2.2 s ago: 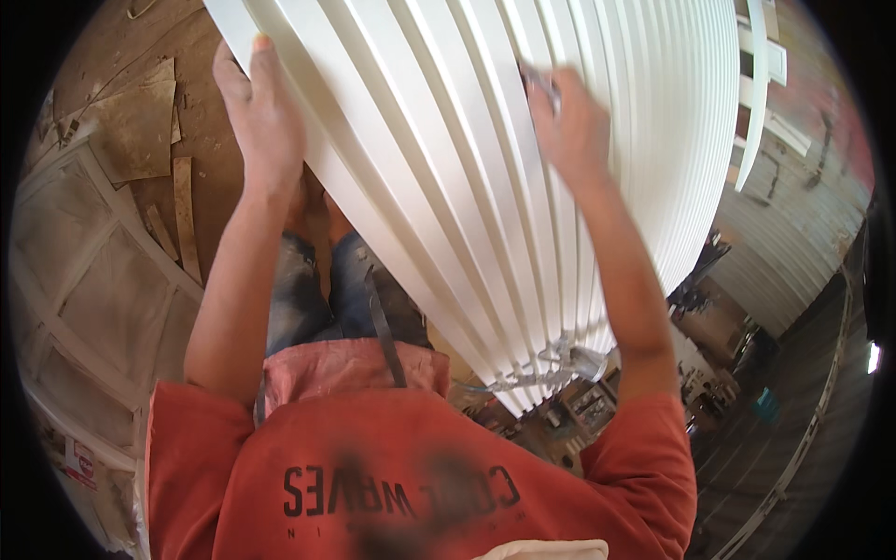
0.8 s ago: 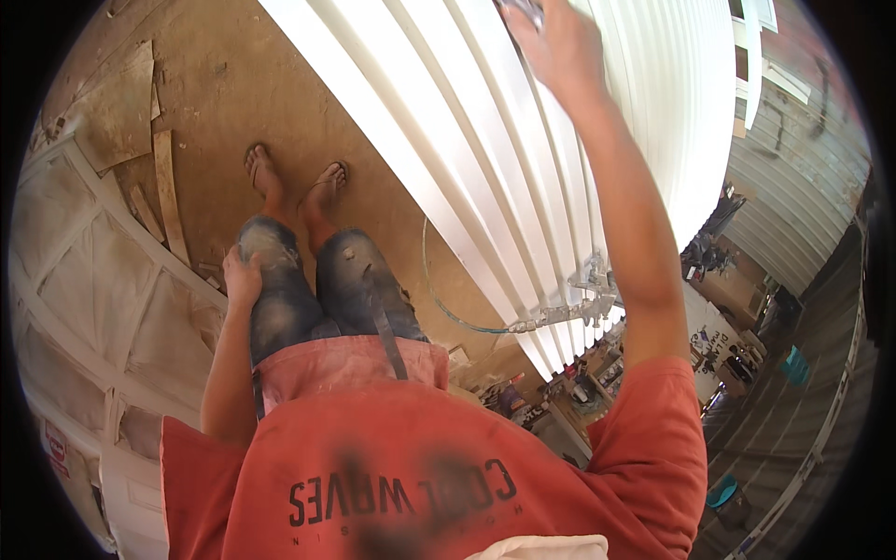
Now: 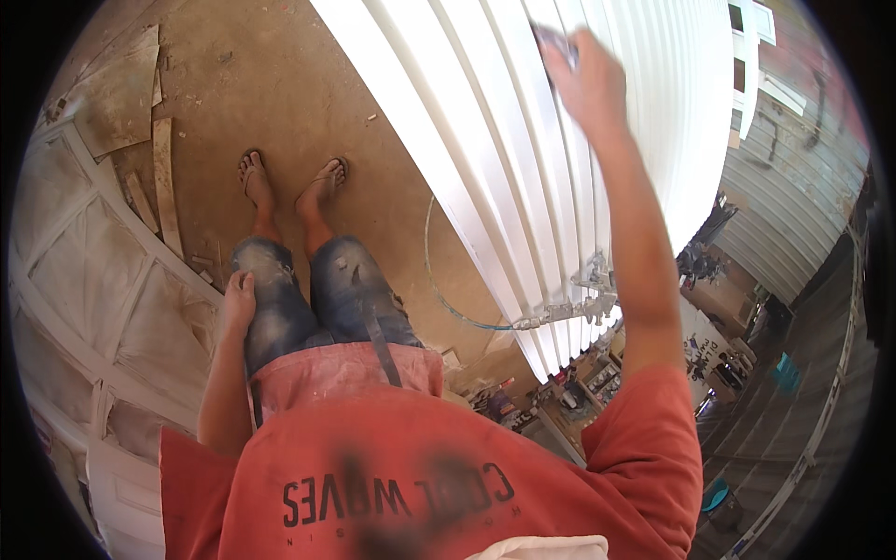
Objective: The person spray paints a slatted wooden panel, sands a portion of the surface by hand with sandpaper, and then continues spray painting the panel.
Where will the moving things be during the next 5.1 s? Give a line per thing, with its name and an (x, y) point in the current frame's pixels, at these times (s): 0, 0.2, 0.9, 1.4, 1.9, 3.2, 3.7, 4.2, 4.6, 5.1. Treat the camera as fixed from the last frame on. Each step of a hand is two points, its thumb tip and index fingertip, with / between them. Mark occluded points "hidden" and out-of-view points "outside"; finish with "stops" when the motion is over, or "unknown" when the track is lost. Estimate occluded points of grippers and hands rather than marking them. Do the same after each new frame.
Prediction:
folded purple sandpaper: (553, 43) (566, 80) (567, 87) (555, 40) (557, 63) (573, 130) (565, 95) (560, 153) (497, 133) (491, 179)
left hand: (249, 276)/(245, 273) (251, 276)/(248, 273) (253, 278)/(249, 274) (248, 275)/(245, 271) (246, 271)/(242, 267) (248, 272)/(244, 268) (246, 266)/(242, 261) (374, 160)/(363, 105) (452, 223)/(456, 189) (335, 13)/outside
right hand: (548, 51)/(567, 52) (561, 84)/(576, 81) (560, 83)/(568, 83) (551, 48)/(564, 47) (557, 77)/(568, 78) (564, 125)/(577, 127) (560, 97)/(575, 96) (557, 157)/(559, 140) (500, 143)/(506, 129) (495, 200)/(507, 177)

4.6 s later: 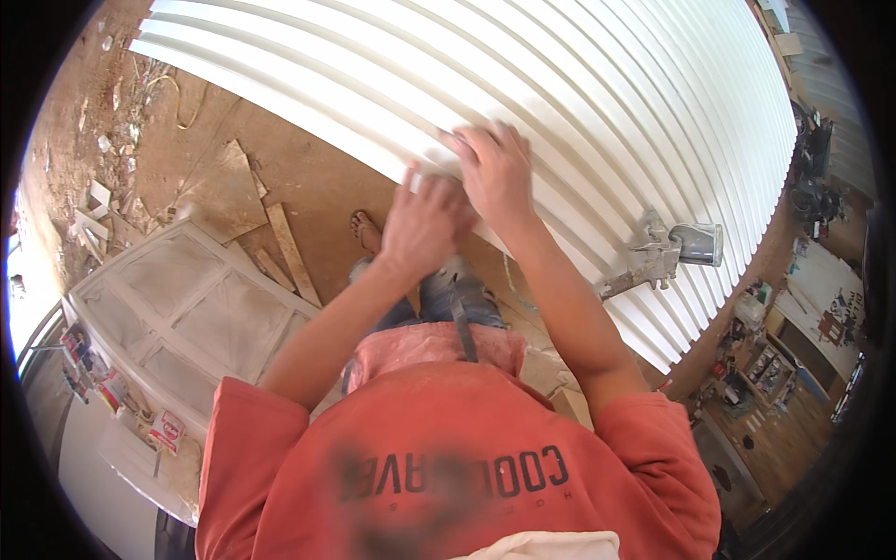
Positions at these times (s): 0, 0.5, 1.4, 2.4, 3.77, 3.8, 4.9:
folded purple sandpaper: (451, 140) (476, 174) (399, 127) (371, 114) (374, 132) (399, 142) (389, 83)
left hand: (468, 220)/(463, 193) (315, 118)/(303, 104) outside outside (351, 96)/(369, 64) (352, 105)/(371, 73) (274, 46)/(274, 24)
right hand: (458, 146)/(456, 134) (489, 189)/(491, 168) (398, 148)/(399, 130) (379, 133)/(378, 112) (392, 155)/(387, 138) (401, 161)/(397, 141) (386, 107)/(386, 84)

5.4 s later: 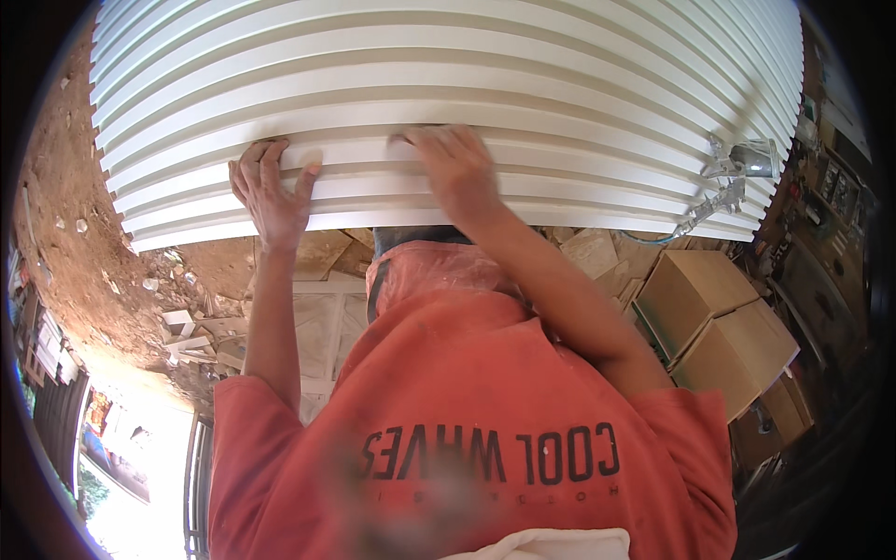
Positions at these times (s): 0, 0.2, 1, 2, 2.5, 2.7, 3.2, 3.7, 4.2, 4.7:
folded purple sandpaper: (402, 143) (484, 145) (474, 143) (587, 151) (621, 159) (556, 140) (557, 215) (410, 202) (442, 201) (426, 202)
left hand: (318, 163)/(286, 141) (318, 161)/(284, 138) (315, 160)/(291, 139) (409, 216)/(382, 184) (451, 195)/(420, 175) (514, 201)/(489, 178) (352, 198)/(330, 188) (283, 204)/(244, 193) stops
right hand: (426, 161)/(413, 141) (489, 166)/(481, 142) (483, 167)/(472, 148) (599, 165)/(587, 145) (629, 159)/(623, 148) (575, 145)/(567, 133) (571, 216)/(567, 204) (438, 212)/(423, 196) (458, 218)/(450, 198) (457, 219)/(439, 201)

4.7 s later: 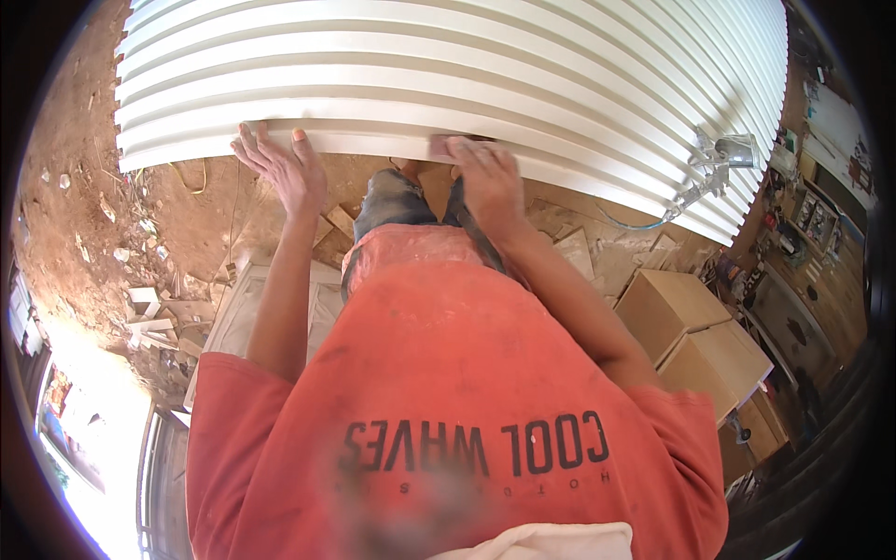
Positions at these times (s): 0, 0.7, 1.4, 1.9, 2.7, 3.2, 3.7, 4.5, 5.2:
folded purple sandpaper: (442, 146) (457, 147) (453, 147) (394, 139) (427, 146) (396, 144) (465, 152) (638, 198) (603, 196)
left hand: (303, 129)/(261, 118) (303, 129)/(263, 117) (303, 127)/(261, 118) (300, 128)/(260, 116) (342, 147)/(309, 121) (383, 167)/(370, 129) (415, 158)/(408, 129) (546, 181)/(539, 155) (615, 191)/(602, 178)
right hand: (470, 168)/(457, 144) (476, 169)/(463, 145) (481, 170)/(468, 146) (417, 160)/(399, 134) (442, 159)/(432, 140) (428, 162)/(422, 143) (492, 165)/(484, 149) (643, 208)/(640, 198) (657, 197)/(671, 177)

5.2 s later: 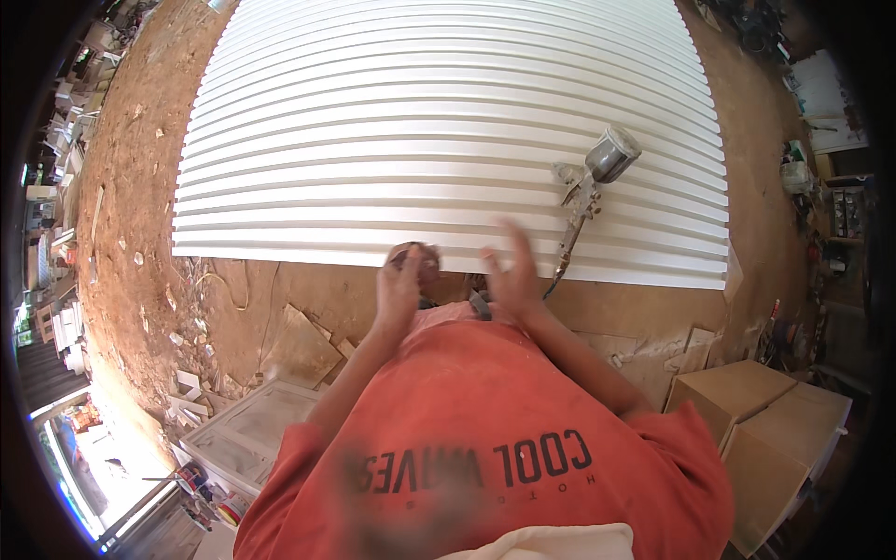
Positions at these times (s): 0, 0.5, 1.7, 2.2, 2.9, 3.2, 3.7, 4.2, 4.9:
folded purple sandpaper: (417, 260) (337, 326) (364, 349) (366, 366) (392, 318) (517, 289) (617, 280) (617, 285) (496, 168)
metal paint spray gun with hose: (591, 179) (589, 182) (405, 190) (357, 215) (703, 253) (696, 217) (688, 216) stops
left hand: (416, 250)/(422, 247) (344, 321)/(339, 321) (364, 347)/(361, 345) (370, 364)/(366, 362) (393, 305)/(397, 306) (514, 281)/(522, 280) (617, 273)/(611, 268) (606, 283)/(608, 283) (576, 360)/(569, 366)
right hand: (489, 245)/(501, 220) (558, 205)/(557, 206) (416, 228)/(416, 229) (373, 258)/(378, 248) (684, 257)/(677, 251) (685, 218)/(678, 218) (677, 241)/(681, 235) (614, 287)/(608, 275) (513, 171)/(512, 172)

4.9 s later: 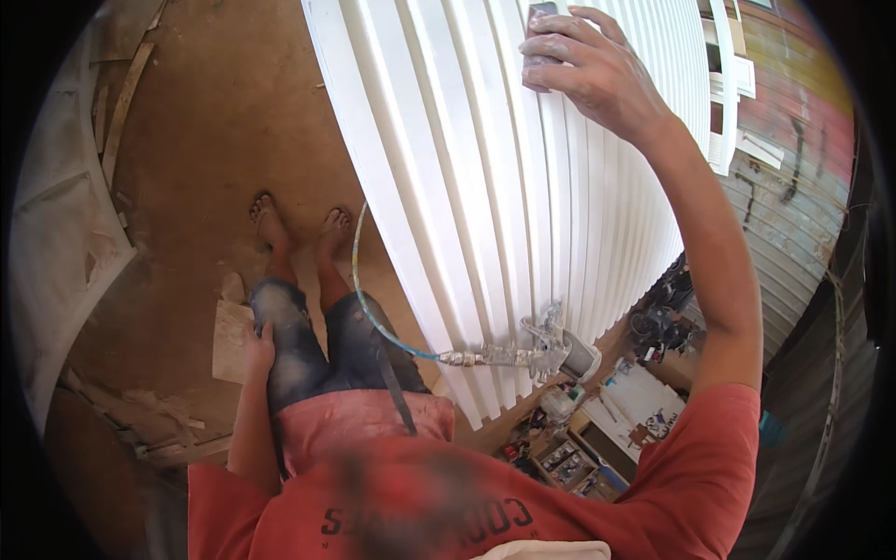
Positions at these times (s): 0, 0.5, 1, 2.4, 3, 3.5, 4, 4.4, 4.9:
folded purple sandpaper: (542, 42) (518, 50) (517, 65) (525, 76) (541, 197) (563, 152) (479, 27) (480, 59) (508, 157)
left hand: (267, 323)/(255, 320) (268, 329)/(262, 327) (269, 361)/(266, 362) stops
right hand: (546, 71)/(541, 70) (535, 71)/(519, 72) (537, 88)/(524, 97) (551, 106)/(531, 112) (553, 200)/(544, 217) (560, 172)/(551, 185) (503, 54)/(489, 58) (514, 81)/(499, 91) (525, 189)/(520, 200)

